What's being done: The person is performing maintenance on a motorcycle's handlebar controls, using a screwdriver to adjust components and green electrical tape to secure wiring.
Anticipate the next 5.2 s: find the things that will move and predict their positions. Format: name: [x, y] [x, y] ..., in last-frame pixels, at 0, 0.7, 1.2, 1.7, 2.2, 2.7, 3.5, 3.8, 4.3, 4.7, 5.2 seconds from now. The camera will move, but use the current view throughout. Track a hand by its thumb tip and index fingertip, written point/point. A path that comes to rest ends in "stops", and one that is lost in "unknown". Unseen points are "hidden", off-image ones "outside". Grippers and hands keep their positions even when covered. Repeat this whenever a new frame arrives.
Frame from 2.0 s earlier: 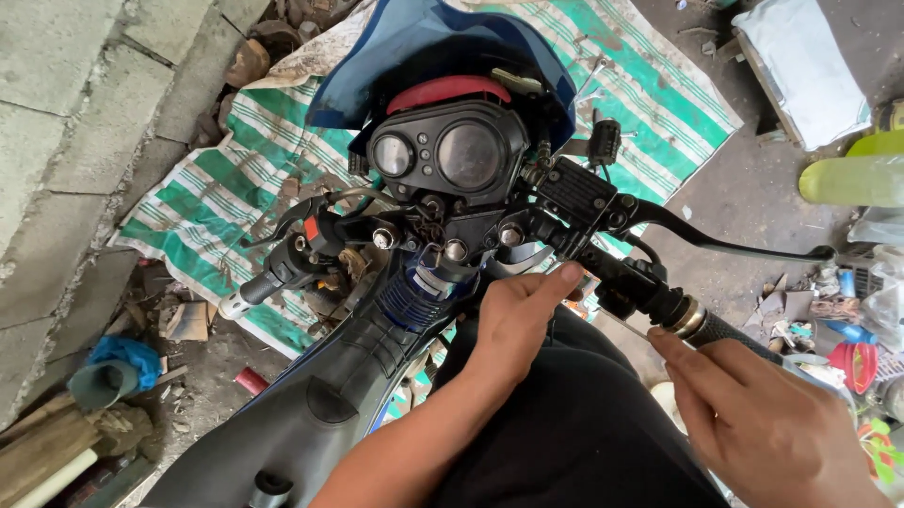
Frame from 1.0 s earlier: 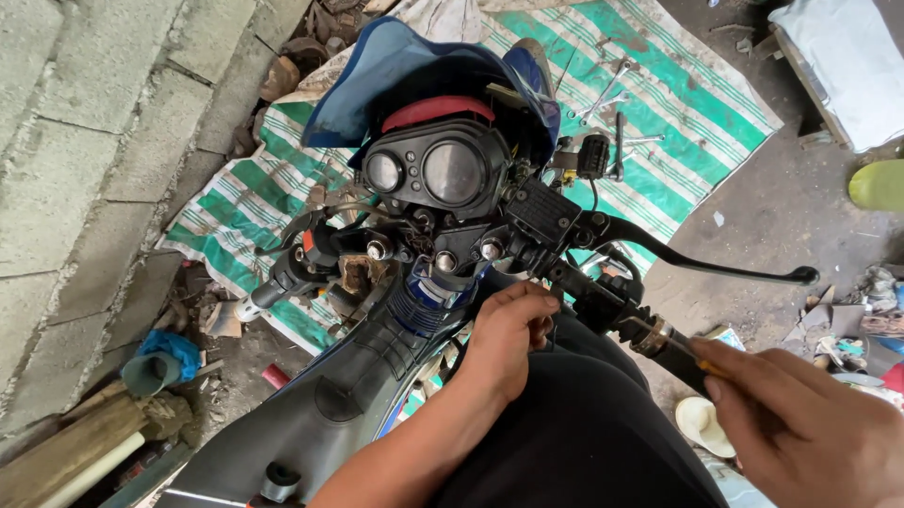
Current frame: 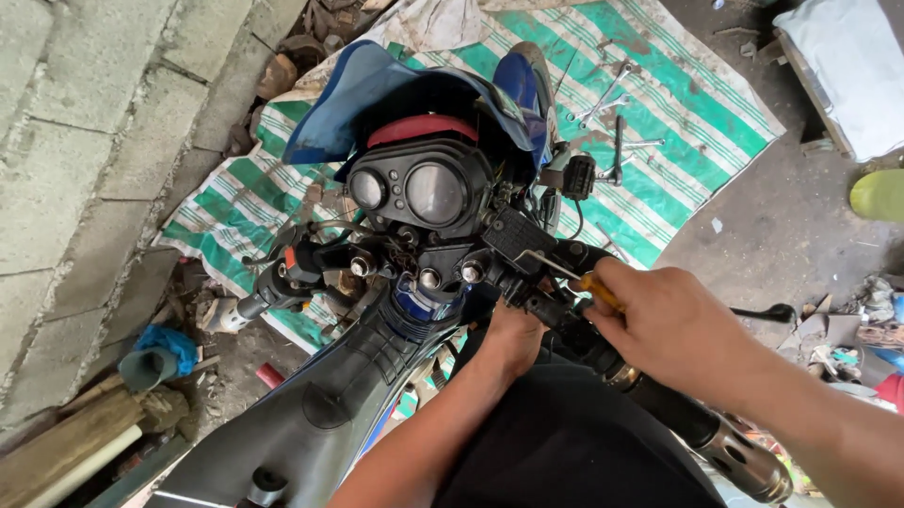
yellow-handled screwdriver: [586, 282] [591, 257] [528, 405] [580, 428] [583, 263] [557, 283] [540, 354] [493, 432] [613, 264] [563, 270] [525, 373]
strip of old black tape: hidden [568, 288] [536, 345] [539, 327] hidden hidden [542, 316] [535, 359] [539, 344] [543, 331] [547, 315]
left hand: [569, 314]/[565, 305] [512, 315]/[506, 313] [496, 360]/[504, 360] [542, 339]/[540, 338] [532, 304]/[532, 304] [548, 300]/[543, 308] [489, 344]/[505, 342] [531, 356]/[531, 353] [538, 296]/[498, 306] [542, 293]/[540, 299] [497, 332]/[510, 333]
right hand: [589, 315]/[611, 300] [597, 282]/[623, 283] [551, 412]/[563, 414] [589, 439]/[591, 406] [587, 303]/[595, 306] [595, 315]/[583, 308] [568, 385]/[571, 367] [531, 431]/[527, 428] [595, 304]/[628, 306] [583, 312]/[589, 302] [562, 376]/[566, 371]

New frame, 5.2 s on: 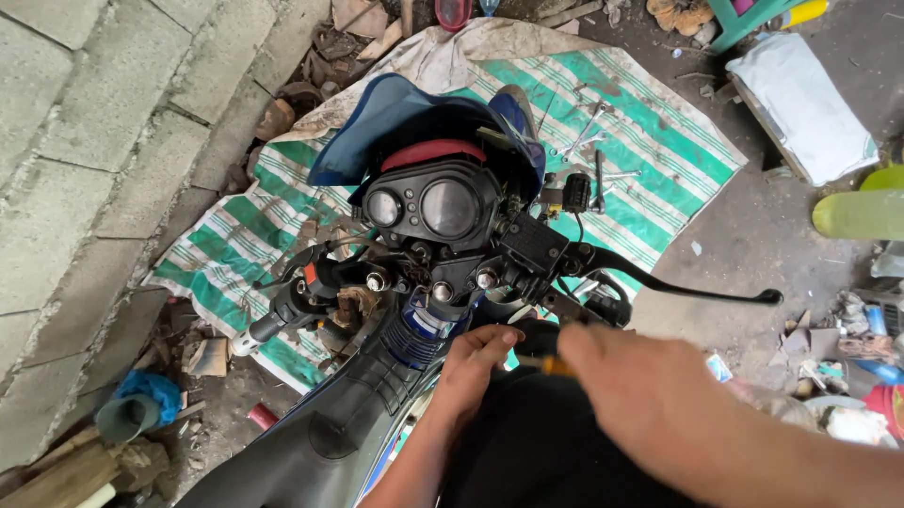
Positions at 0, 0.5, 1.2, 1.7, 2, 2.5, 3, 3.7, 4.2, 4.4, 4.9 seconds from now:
yellow-handled screwdriver: [548, 365] [517, 407] [571, 284] [561, 278] [597, 335] [517, 469] [620, 460] [741, 457] outside outside outside
strip of old black tape: [565, 309] [553, 341] [554, 322] [555, 310] [557, 333] [560, 376] [494, 366] hidden hidden hidden hidden
left hand: [513, 336]/[523, 339] [557, 346]/[554, 337] [540, 320]/[528, 314] [528, 320]/[531, 318] [493, 340]/[509, 339] [567, 362]/[567, 362] [495, 378]/[490, 376] [633, 394]/[607, 413] [833, 475]/[810, 462] [876, 453]/[857, 446] outside
right hand: [584, 365]/[587, 361] [560, 412]/[553, 404] [593, 304]/[598, 313] [601, 292]/[590, 281] [622, 358]/[628, 346] [541, 454]/[546, 449] [617, 471]/[621, 446] [740, 465]/[738, 464] outside outside outside

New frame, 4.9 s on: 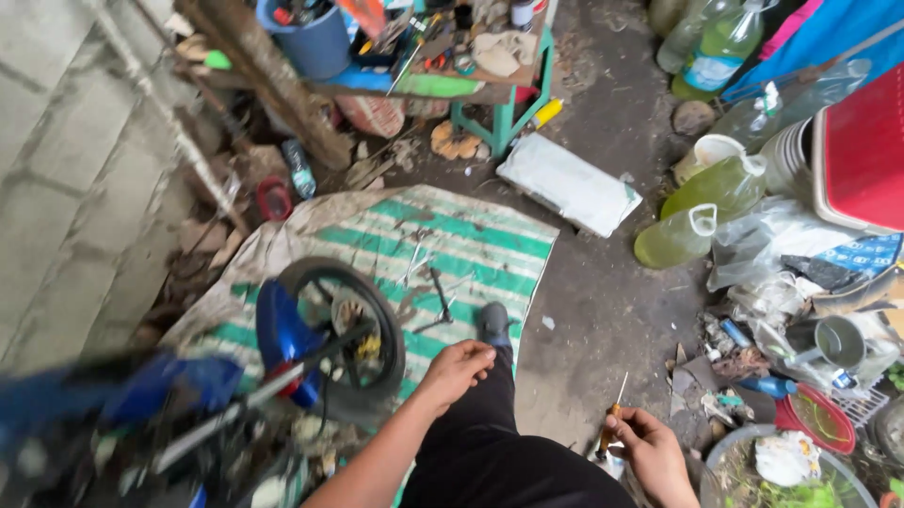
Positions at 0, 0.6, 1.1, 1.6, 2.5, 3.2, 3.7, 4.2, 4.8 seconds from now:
yellow-handled screwdriver: [614, 412] [555, 157] [504, 63] [486, 49] [486, 49] hidden hidden hidden hidden
roll of green electrical tape: [463, 65] [463, 65] [463, 65] [463, 65] [406, 27] [444, 223] [477, 468] outside outside
left hand: [492, 352]/[496, 353] [484, 160]/[486, 162] [452, 87]/[457, 99] [446, 69]/[451, 79] outside/[368, 9] [434, 189]/[408, 221] outside/[395, 491] outside outside
right hand: [610, 414]/[608, 420] [554, 154]/[553, 163] [498, 56]/[503, 65] [475, 62]/[474, 59] [425, 27]/[415, 30] [430, 231]/[435, 247] [457, 486]/[455, 495] outside outside

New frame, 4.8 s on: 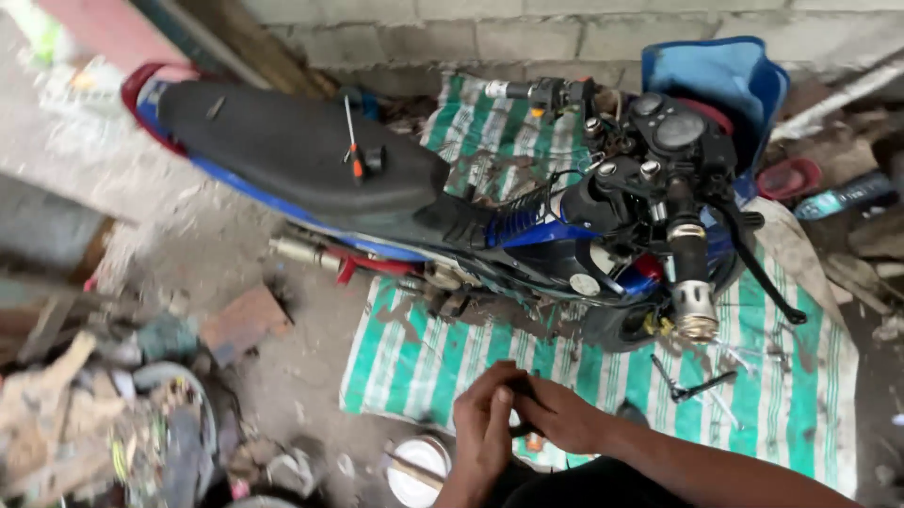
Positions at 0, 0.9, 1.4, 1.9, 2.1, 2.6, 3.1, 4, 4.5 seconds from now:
roll of green electrical tape: [517, 419] [527, 268] [605, 233] [576, 183] [571, 171] [593, 184] [593, 171] [592, 185] [598, 181]
left hand: [508, 389]/[527, 373] [519, 233]/[545, 228] [550, 197]/[560, 204] [562, 162]/[590, 152] [562, 160]/[597, 151] [580, 164]/[603, 158] [582, 158]/[601, 153] [560, 162]/[542, 158] [586, 159]/[604, 147]
right hand: [510, 395]/[495, 401] [542, 286]/[523, 284] [587, 229]/[593, 227] [550, 191]/[572, 193] [561, 178]/[569, 182] [584, 199]/[597, 195] [581, 184]/[592, 179] [583, 187]/[589, 188] [575, 184]/[585, 198]

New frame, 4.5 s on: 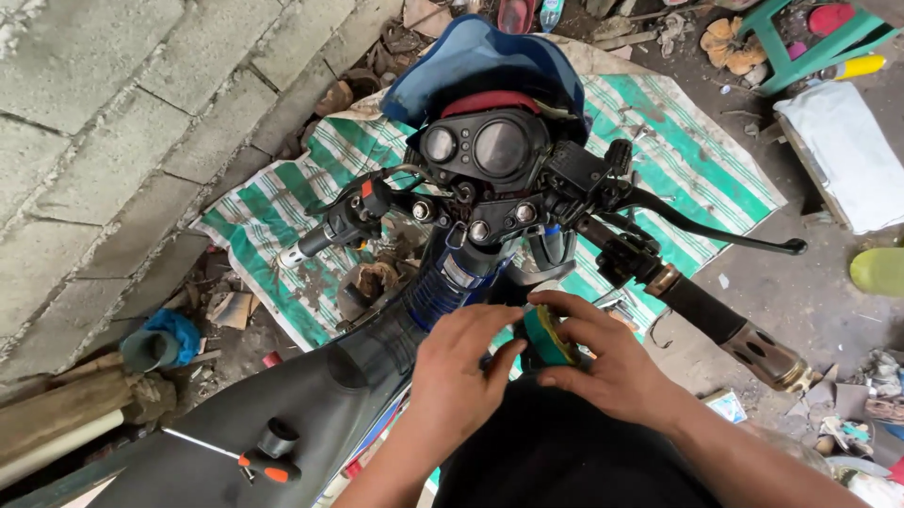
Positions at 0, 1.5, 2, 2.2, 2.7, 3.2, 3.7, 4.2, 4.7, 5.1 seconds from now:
roll of green electrical tape: [548, 339] [559, 346] [561, 353] [564, 347] [559, 352] [597, 387] [614, 383] [668, 416] [668, 427] [601, 445]
left hand: [517, 338]/[518, 311] [524, 338]/[529, 319] [527, 331]/[531, 313] [526, 331]/[526, 309] [533, 353]/[528, 318] [476, 353]/[484, 319] [444, 347]/[448, 315] [429, 375]/[420, 340] [337, 412]/[322, 381] [265, 423]/[251, 392]
right hand: [541, 375]/[548, 352] [545, 365]/[553, 354] [566, 386]/[558, 366] [573, 384]/[569, 366] [552, 383]/[578, 371] [590, 411]/[591, 379] [620, 398]/[612, 375] [683, 426]/[644, 392] [668, 433]/[625, 406] [590, 449]/[578, 448]

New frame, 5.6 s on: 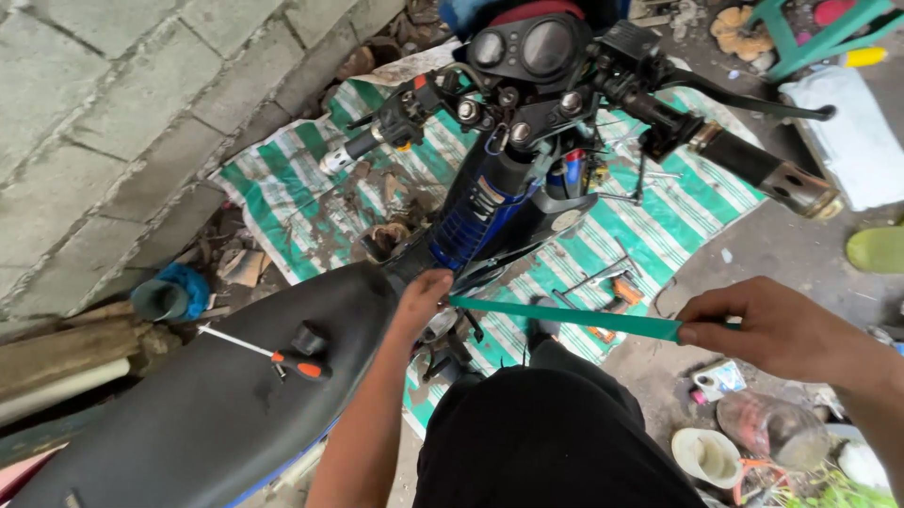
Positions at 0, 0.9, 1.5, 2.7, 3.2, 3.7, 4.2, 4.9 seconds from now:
roll of green electrical tape: [699, 330] hidden hidden [216, 395] [216, 395] [216, 395] hidden hidden
strip of green tape: hidden hidden hidden [388, 453] [557, 292] [635, 169] [617, 138] [603, 136]
left hand: [449, 278]/[452, 275] [519, 290]/[544, 283] [409, 397]/[411, 396] [382, 448]/[373, 413] [545, 289]/[529, 247] [618, 163]/[605, 124] [594, 138]/[594, 111] [591, 132]/[583, 116]
right hand: [679, 330]/[675, 350] [535, 338]/[546, 342] [412, 476]/[433, 466] [387, 358]/[383, 324] [625, 330]/[607, 305] [695, 121]/[679, 102] [653, 87]/[643, 81] [655, 98]/[637, 110]

